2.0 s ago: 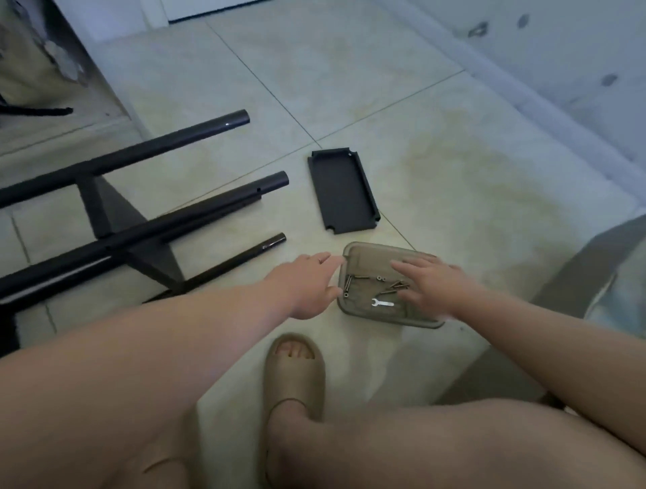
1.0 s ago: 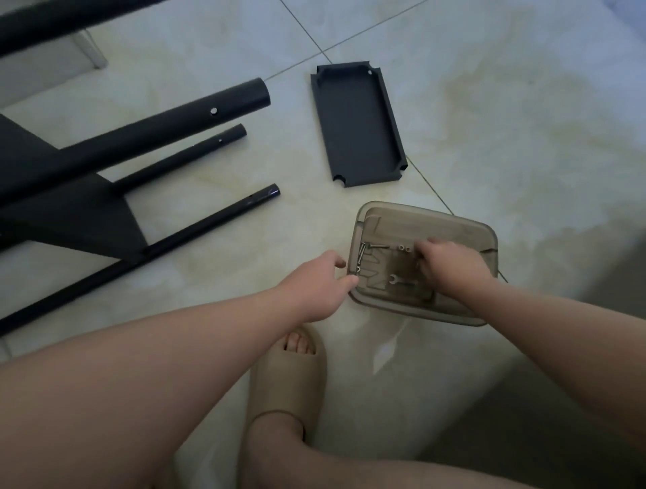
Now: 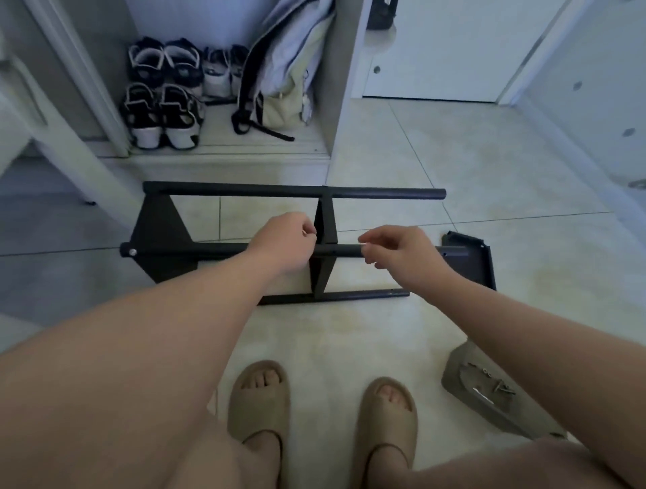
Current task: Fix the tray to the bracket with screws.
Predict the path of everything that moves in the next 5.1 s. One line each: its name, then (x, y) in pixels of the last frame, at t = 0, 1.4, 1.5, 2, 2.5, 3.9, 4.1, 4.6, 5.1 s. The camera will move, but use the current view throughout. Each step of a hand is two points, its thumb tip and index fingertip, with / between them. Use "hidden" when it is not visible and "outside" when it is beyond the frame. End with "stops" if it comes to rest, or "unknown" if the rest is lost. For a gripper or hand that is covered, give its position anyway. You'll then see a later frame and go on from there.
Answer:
left hand: (309, 233)/(314, 235) (328, 227)/(321, 249) (330, 228)/(322, 250) (332, 230)/(325, 255) stops
right hand: (365, 247)/(358, 243) (341, 259)/(344, 261) stops

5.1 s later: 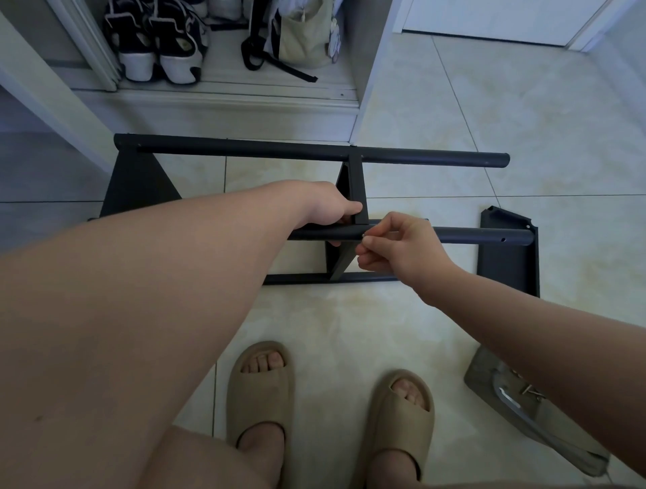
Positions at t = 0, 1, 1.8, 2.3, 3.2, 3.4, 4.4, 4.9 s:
black metal rack frame with trays: (349, 216) (345, 231) (320, 223) (320, 223) (320, 223) (320, 223) (350, 233) (364, 266)
silver screw: (364, 244) (365, 260) (365, 260) (365, 260) (365, 260) (365, 260) (364, 260) hidden
left hand: (358, 203)/(347, 234) (352, 223)/(343, 231) (529, 365)/(531, 322) (498, 377)/(489, 358) (495, 333)/(477, 340) (495, 295)/(480, 309) (353, 212)/(343, 232) (368, 267)/(356, 282)
right hand: (368, 244)/(372, 245) (378, 267)/(389, 255) (554, 394)/(558, 355) (520, 387)/(518, 369) (545, 356)/(550, 355) (569, 334)/(567, 326) (360, 257)/(376, 256) (368, 305)/(395, 306)

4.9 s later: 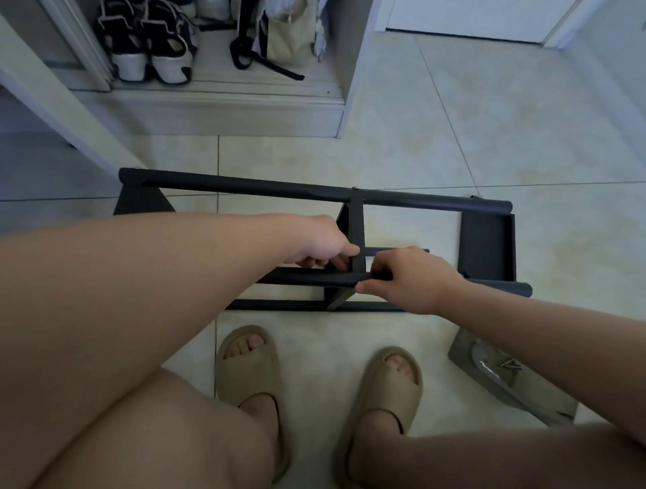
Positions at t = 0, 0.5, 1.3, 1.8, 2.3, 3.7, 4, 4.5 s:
black metal rack frame with trays: (352, 252) (361, 262) (363, 261) (364, 262) (364, 261) (372, 266) stops
left hand: (354, 249)/(344, 263) (366, 269)/(357, 285) (311, 269)/(343, 272) (346, 272)/(354, 275) (333, 273)/(348, 277) (359, 290)/(365, 291) stops
right hand: (354, 282)/(379, 283) (362, 306)/(379, 227) (364, 303)/(371, 219) (365, 303)/(371, 219) stops

